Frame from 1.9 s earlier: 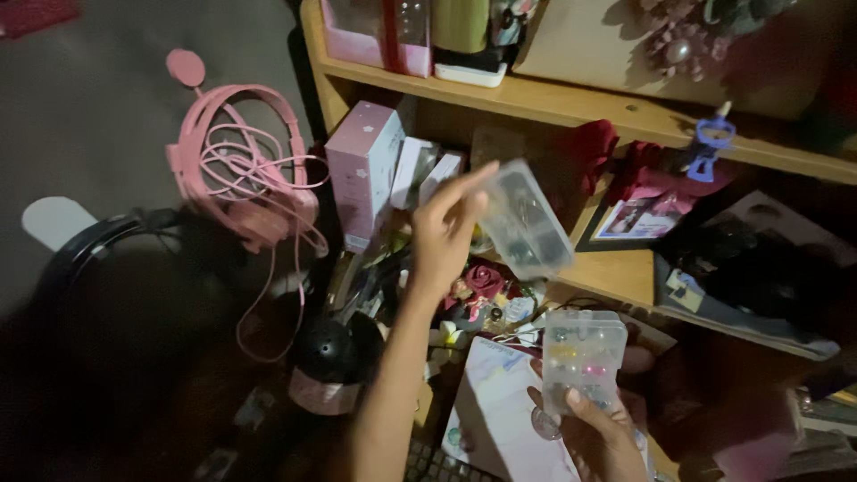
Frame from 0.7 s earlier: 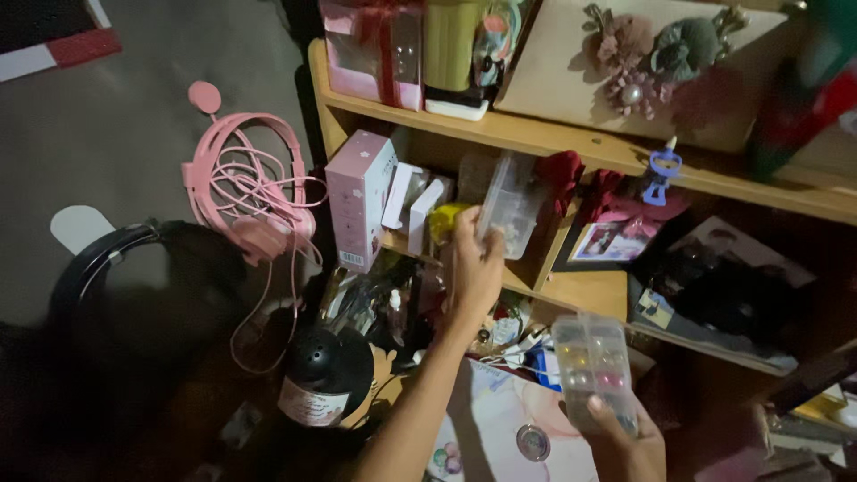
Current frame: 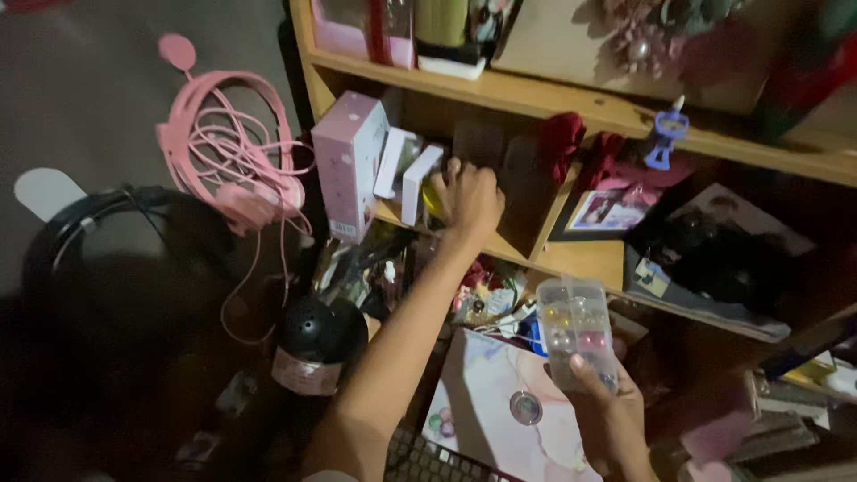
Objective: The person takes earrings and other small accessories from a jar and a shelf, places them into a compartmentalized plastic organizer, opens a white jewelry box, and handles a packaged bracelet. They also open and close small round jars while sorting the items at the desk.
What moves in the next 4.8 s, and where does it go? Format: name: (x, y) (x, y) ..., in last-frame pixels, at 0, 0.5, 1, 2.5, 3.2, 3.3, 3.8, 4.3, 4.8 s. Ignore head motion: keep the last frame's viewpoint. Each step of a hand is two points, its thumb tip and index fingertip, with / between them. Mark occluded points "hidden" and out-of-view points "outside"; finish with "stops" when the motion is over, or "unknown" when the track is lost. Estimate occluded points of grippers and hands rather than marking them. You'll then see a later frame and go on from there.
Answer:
clear compartment organizer with colorful earrings: (577, 333) (571, 326) (516, 198) hidden hidden hidden hidden hidden hidden
left hand: (494, 194)/(488, 190) (517, 192)/(497, 187) (503, 193)/(496, 156) outside outside outside outside outside outside
right hand: (577, 363)/(573, 343) (574, 352)/(563, 338) (551, 340)/(548, 311) outside outside outside outside outside outside

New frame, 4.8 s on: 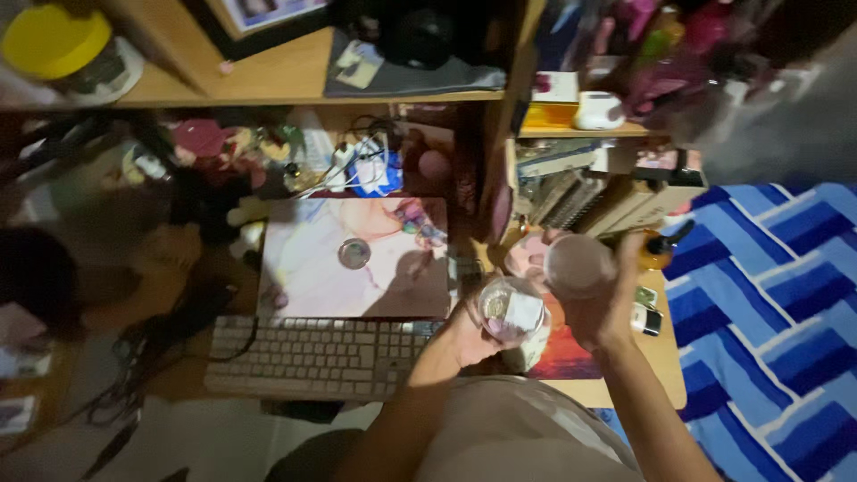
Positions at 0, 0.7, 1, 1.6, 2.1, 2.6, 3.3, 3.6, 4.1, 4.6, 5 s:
small clear round jar with orange label: (510, 309) (356, 297) (359, 283) (347, 277) (340, 269) stops
white round jar lid with orange sticker: (580, 266) (408, 281) (391, 283) (386, 269) stops
pearl bracelet in clear plastic bag: (517, 309) (377, 296) (363, 277) (432, 264) (443, 273) (439, 273) (439, 275) (440, 276) (438, 275) (433, 275) (429, 276)
left hand: (490, 278)/(519, 294) (358, 291)/(368, 285) (361, 283)/(372, 274) (346, 281)/(359, 267) (349, 278)/(345, 256) (357, 278)/(356, 274) (353, 262)/(352, 259) (345, 262)/(348, 258) (335, 256)/(338, 256) (333, 246)/(337, 245) (349, 251)/(353, 252)
right hand: (635, 253)/(564, 250) (391, 286)/(387, 259) (364, 288)/(369, 271) (447, 270)/(441, 264) (461, 286)/(452, 285) (458, 280)/(447, 283) (459, 281)/(447, 282) (460, 279)/(450, 282) (457, 279)/(448, 282) (452, 275)/(440, 279) (448, 277)/(435, 275)

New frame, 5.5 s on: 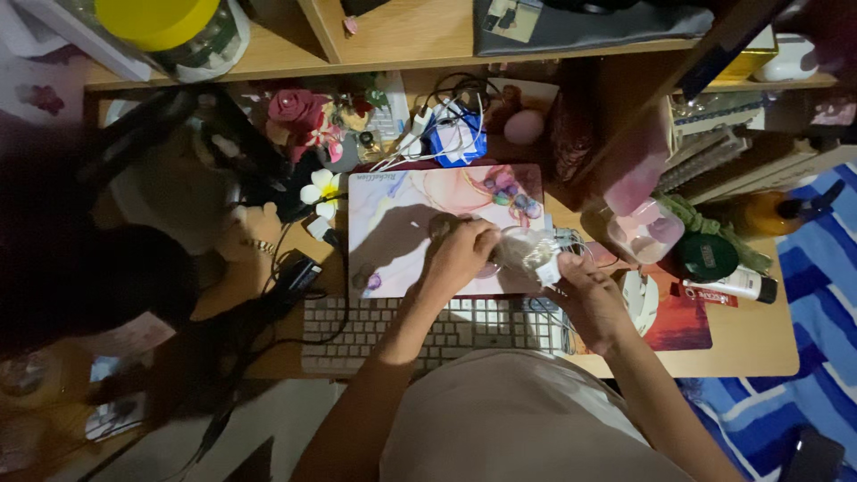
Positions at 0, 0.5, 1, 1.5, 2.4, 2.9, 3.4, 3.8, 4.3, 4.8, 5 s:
pearl bracelet in clear plastic bag: (538, 260) (524, 253) (521, 244) (532, 252) (534, 244) (541, 233) (529, 229) (529, 229) (527, 228) (515, 237) (532, 226)
left hand: (498, 235)/(496, 231) (520, 260)/(518, 235) (526, 270)/(506, 209) (500, 253)/(515, 229) (468, 261)/(486, 266) (465, 259)/(482, 249) (474, 232)/(462, 206) (464, 224)/(460, 217) (461, 224)/(458, 216) (476, 229)/(470, 220) (479, 238)/(473, 226)
right hand: (569, 259)/(556, 261) (563, 256)/(549, 243) (551, 257)/(558, 231) (565, 241)/(558, 240) (601, 236)/(609, 219) (615, 235)/(622, 216) (604, 241)/(611, 231) (601, 241)/(609, 236) (601, 238)/(610, 237) (564, 248)/(551, 242) (574, 238)/(565, 249)

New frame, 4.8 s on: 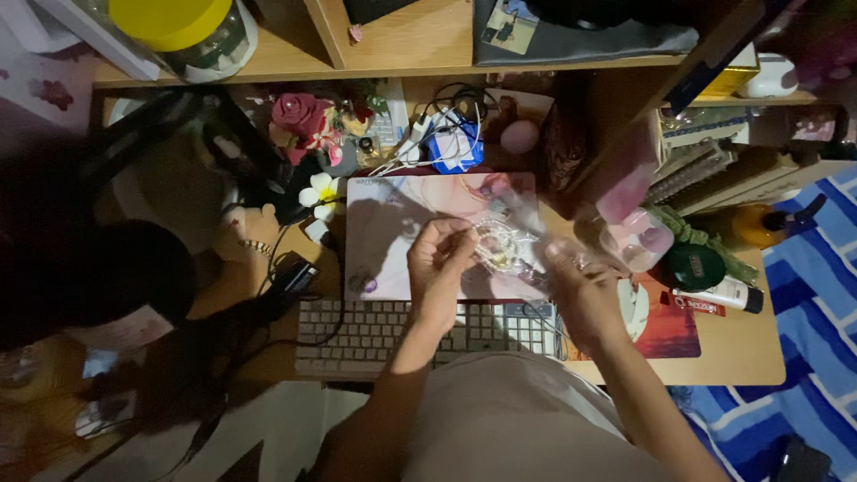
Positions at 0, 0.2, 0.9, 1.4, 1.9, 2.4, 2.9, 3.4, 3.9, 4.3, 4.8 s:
pearl bracelet in clear plastic bag: (512, 242) (528, 232) (517, 262) (534, 252) (512, 239) (512, 237) (485, 206) (501, 230) (503, 223) (502, 227) (509, 231)
left hand: (474, 234)/(468, 225) (476, 243)/(471, 231) (492, 242)/(502, 232) (480, 262)/(508, 230) (498, 237)/(513, 239) (505, 241)/(502, 232) (491, 218)/(490, 218) (497, 217)/(465, 159) (489, 221)/(493, 195) (491, 226)/(500, 191) (495, 219)/(497, 212)
right hand: (559, 254)/(546, 249) (569, 244)/(559, 255) (563, 249)/(556, 233) (581, 217)/(576, 236) (541, 254)/(538, 247) (537, 247)/(536, 250) (572, 213)/(542, 211) (524, 248)/(518, 210) (519, 232)/(509, 196) (518, 232)/(507, 209) (521, 219)/(514, 209)

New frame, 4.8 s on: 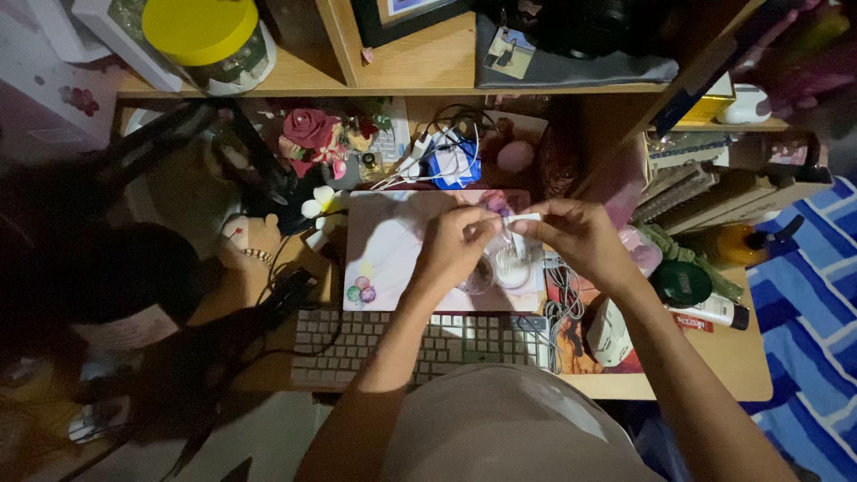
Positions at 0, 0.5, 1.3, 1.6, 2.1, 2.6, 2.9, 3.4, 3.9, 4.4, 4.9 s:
white round jar lid with orange sticker: (513, 270) (513, 270) (513, 270) (513, 270) (513, 270) hidden hidden hidden (518, 265) (522, 263) (478, 268)
pearl bracelet in clear plastic bag: (509, 242) (502, 245) (487, 230) (476, 236) (470, 262) (476, 265) (477, 265) (480, 264) (475, 274) (480, 271) hidden
left hand: (496, 231)/(497, 224) (480, 228)/(484, 227) (480, 226)/(480, 227) (473, 241)/(469, 217) (466, 263)/(459, 244) (466, 268)/(468, 254) (461, 265)/(473, 251) (467, 261)/(464, 261) (471, 264)/(460, 258) (471, 276)/(452, 249) (456, 269)/(462, 258)
right hand: (521, 231)/(514, 221) (517, 271)/(500, 210) (503, 231)/(497, 221) (494, 237)/(492, 232) (487, 289)/(490, 258) (485, 289)/(477, 260) (484, 290)/(479, 259) (485, 288)/(472, 256) (515, 283)/(489, 253) (520, 295)/(528, 246) (484, 304)/(488, 257)

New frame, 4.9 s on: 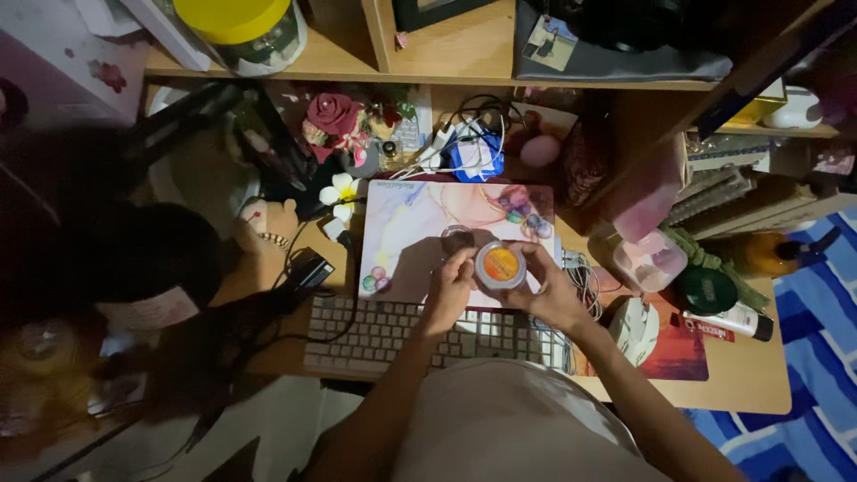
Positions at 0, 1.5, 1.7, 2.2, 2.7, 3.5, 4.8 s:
small clear round jar with orange label: (499, 273) (517, 284) (519, 285) (535, 268) (545, 268) (549, 257) (516, 238)
white round jar lid with orange sticker: (501, 264) (517, 277) (517, 278) (513, 260) (522, 260) (522, 252) (506, 217)
left hand: (473, 260)/(480, 249) (522, 305)/(508, 246) (515, 309)/(508, 252) (517, 295)/(516, 228) (522, 295)/(524, 231) (520, 244)/(513, 246) (505, 218)/(504, 185)
right hand: (501, 298)/(508, 251) (517, 318)/(514, 266) (512, 308)/(513, 266) (511, 296)/(527, 241) (516, 297)/(541, 242) (523, 291)/(541, 229) (535, 238)/(511, 204)

